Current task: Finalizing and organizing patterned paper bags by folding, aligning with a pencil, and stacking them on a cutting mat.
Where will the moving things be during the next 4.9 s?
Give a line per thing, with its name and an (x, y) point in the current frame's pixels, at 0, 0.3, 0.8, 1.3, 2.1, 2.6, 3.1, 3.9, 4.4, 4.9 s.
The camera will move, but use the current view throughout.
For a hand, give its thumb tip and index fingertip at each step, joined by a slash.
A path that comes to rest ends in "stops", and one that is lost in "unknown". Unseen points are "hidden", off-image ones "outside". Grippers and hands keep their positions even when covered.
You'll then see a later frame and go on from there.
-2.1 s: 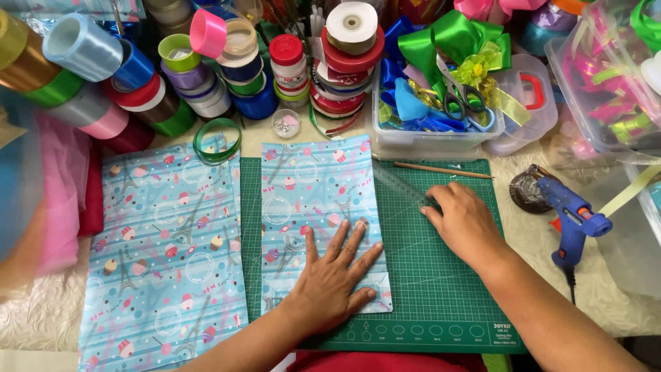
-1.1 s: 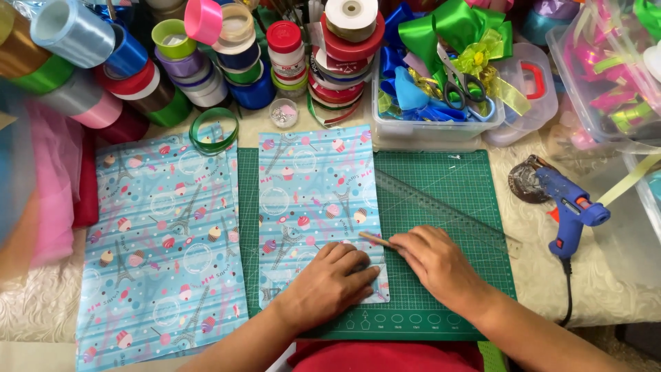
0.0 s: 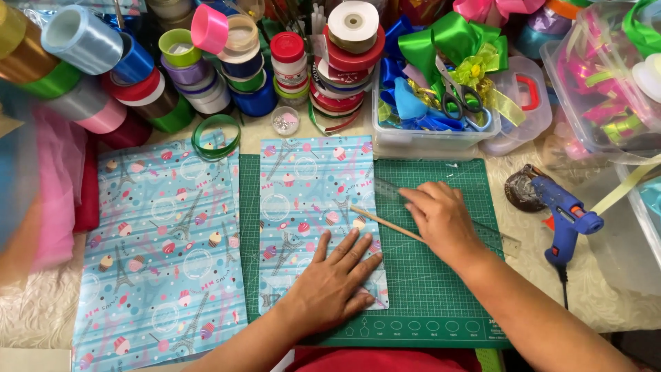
blue patterned paper bag: (320, 222) (320, 222) (320, 222) (320, 222) (321, 237) stops
wooden pencil: (397, 227) (397, 227) (397, 227) (392, 225) (389, 231) (392, 198) (391, 223) (393, 187) (373, 232) (385, 180)
clear plastic ruler: (440, 215) (438, 212) (431, 94) (425, 94) stops
left hand: (375, 299)/(381, 255) (378, 312)/(380, 255) (376, 310)/(378, 257) (379, 306)/(372, 244) (364, 325)/(374, 255) (362, 329)/(379, 233) (360, 326)/(379, 263) (363, 321)/(377, 290) (364, 321)/(378, 255) (365, 322)/(377, 260)
right hand: (409, 207)/(400, 191) (418, 211)/(420, 197) (437, 109)/(426, 104) (382, 216)/(378, 207) (386, 228)/(374, 224) (388, 194)/(377, 192) (386, 225)/(380, 222) (393, 185)/(383, 184) (367, 232)/(360, 229) (381, 174)/(377, 177)

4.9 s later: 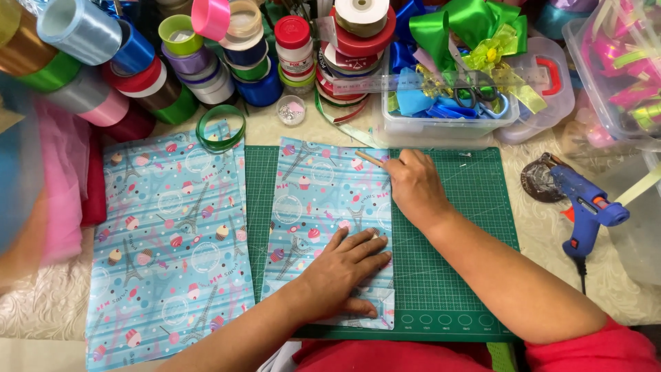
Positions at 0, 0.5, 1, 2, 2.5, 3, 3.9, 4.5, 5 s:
blue patterned paper bag: (332, 234) (330, 233) (330, 236) (331, 230) (329, 229) (347, 192) (324, 238) stops
wooden pencil: (396, 173) (395, 160) (400, 182) (418, 175) (430, 192) (440, 204) (431, 187) (382, 162) (394, 185)
left hand: (377, 319)/(388, 256) (376, 317)/(388, 256) (374, 319)/(380, 236) (383, 307)/(399, 291) (375, 313)/(402, 287) (373, 152)/(327, 146) (348, 184)/(336, 156) (369, 217)/(326, 151) (373, 233)/(327, 155)
right hand: (392, 167)/(388, 170) (396, 156)/(388, 157) (394, 178)/(391, 179) (429, 179)/(416, 177) (437, 190)/(431, 195) (434, 191)/(434, 198) (429, 187)/(425, 182) (372, 155)/(369, 155) (384, 184)/(377, 186)

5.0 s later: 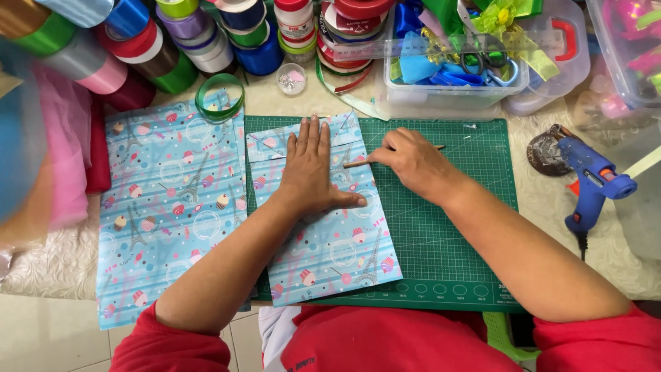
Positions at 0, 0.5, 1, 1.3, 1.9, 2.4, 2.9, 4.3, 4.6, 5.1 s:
blue patterned paper bag: (321, 210) (323, 211) (324, 211) (322, 210) (319, 209) (319, 208) (318, 209) (320, 211) (317, 210) (351, 165)
wooden pencil: (393, 157) (400, 180) (406, 210) (405, 215) (415, 250) (421, 269) (423, 279) (418, 185) (461, 201) (490, 192)
left hand: (369, 205)/(324, 126) (366, 223)/(354, 140) (366, 197)/(355, 143) (367, 207)/(356, 144) (363, 206)/(376, 179) (382, 262)/(375, 178) (374, 259)/(385, 220) (357, 232)/(370, 210) (360, 238)/(380, 220) (412, 147)/(409, 138)
right hand: (382, 156)/(375, 159) (390, 181)/(388, 186) (396, 213)/(390, 219) (396, 216)/(395, 223) (407, 250)/(399, 259) (408, 281)/(398, 273) (409, 286)/(404, 282) (408, 181)/(407, 182) (460, 201)/(457, 198) (480, 179)/(481, 177)

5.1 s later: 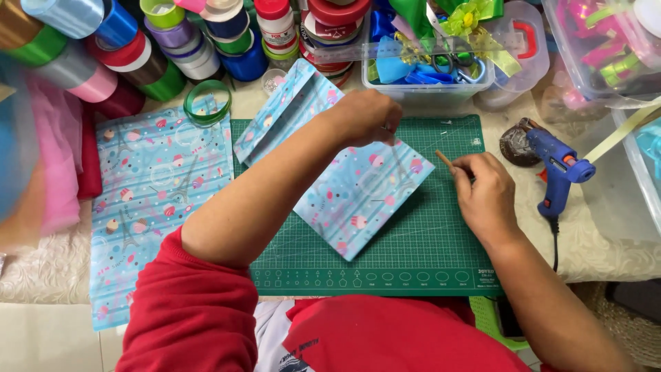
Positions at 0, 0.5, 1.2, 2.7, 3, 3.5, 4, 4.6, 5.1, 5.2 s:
blue patterned paper bag: (334, 160) (320, 177) (318, 177) (319, 172) (316, 176) (316, 177) (316, 183) (308, 186) (383, 123) (391, 133)
wooden pencil: (465, 180) (447, 181) (438, 198) (409, 208) (424, 174) (430, 162) (441, 150) (441, 152) (453, 161) (452, 160)
left hand: (390, 141)/(388, 132) (359, 142)/(364, 117) (371, 282)/(372, 251) (370, 277)/(381, 242) (370, 280)/(382, 247) (369, 280)/(381, 248) (371, 261)/(373, 242) (383, 242)/(379, 249) (307, 84)/(310, 15) (302, 51)/outside
right hand: (455, 168)/(456, 167) (419, 166)/(415, 160) (411, 187)/(405, 185) (381, 198)/(359, 194) (397, 158)/(384, 155) (404, 145)/(401, 144) (421, 132)/(411, 123) (423, 142)/(409, 123) (412, 177)/(413, 136) (412, 171)/(411, 138)

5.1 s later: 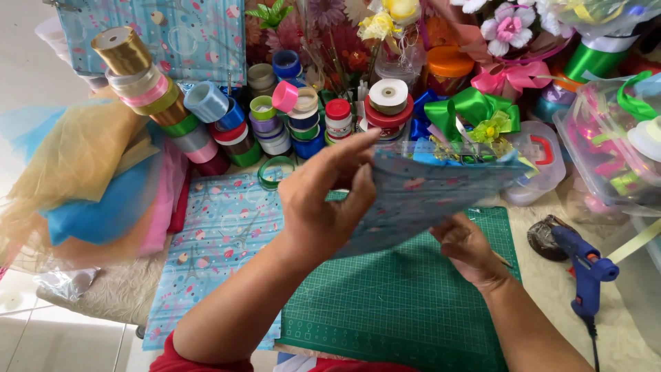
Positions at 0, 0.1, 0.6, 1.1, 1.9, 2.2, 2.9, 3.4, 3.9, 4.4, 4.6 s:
blue patterned paper bag: (413, 196) (419, 205) (395, 236) (384, 263) (383, 262) (381, 261) (382, 268) (381, 315) stops
stack of blue patterned paper bags: (155, 31) (155, 31) (157, 29) (150, 20) outside outside (318, 81) (399, 231) (382, 246) (371, 242) (367, 240)
small red metal clip: hidden hidden hidden hidden hidden hidden hidden (413, 165) (412, 198) (391, 213) (397, 208)
left hand: (367, 167)/(375, 134) (365, 148)/(371, 117) (207, 66)/(187, 71) (192, 50)/(185, 62) (177, 20)/(168, 51) outside/(149, 26) (281, 91)/(263, 75) (346, 247)/(341, 228) (342, 265)/(335, 233) (346, 239)/(343, 197) (323, 230)/(313, 135)
right hand: (441, 254)/(443, 217) (442, 248)/(442, 219) (448, 243)/(433, 233) (417, 244)/(411, 230) (418, 244)/(408, 233) (418, 244)/(408, 232) (419, 250)/(417, 221) (513, 204)/(503, 164) (425, 205)/(417, 180) (377, 200)/(385, 191) (383, 198)/(393, 187)

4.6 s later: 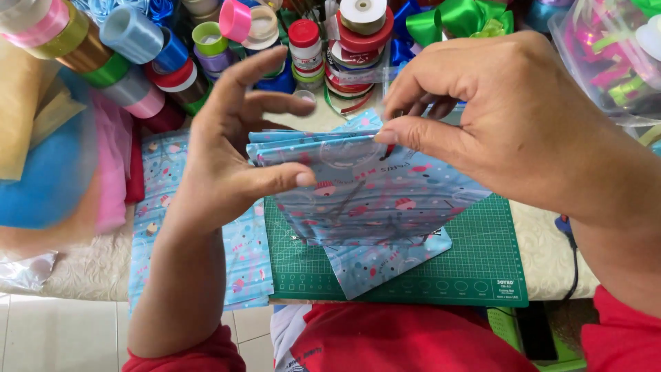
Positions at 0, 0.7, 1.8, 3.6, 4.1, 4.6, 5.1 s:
blue patterned paper bag: (377, 258) (377, 258) (406, 182) hidden (427, 143) (414, 158) (403, 168)
stack of blue patterned paper bags: (367, 188) (179, 142) (201, 119) (364, 285) (438, 214) (427, 190) (402, 172)
small red metal clip: (390, 145) (450, 173) hidden hidden hidden hidden hidden
left hand: (309, 182)/(278, 56) (46, 190)/(19, 166) (126, 136)/(122, 152) (336, 351)/(336, 347) (382, 227)/(357, 192) (380, 193)/(348, 154) (366, 149)/(339, 116)
right hand: (379, 132)/(392, 117) (458, 161)/(452, 159) (515, 204)/(501, 191) unknown

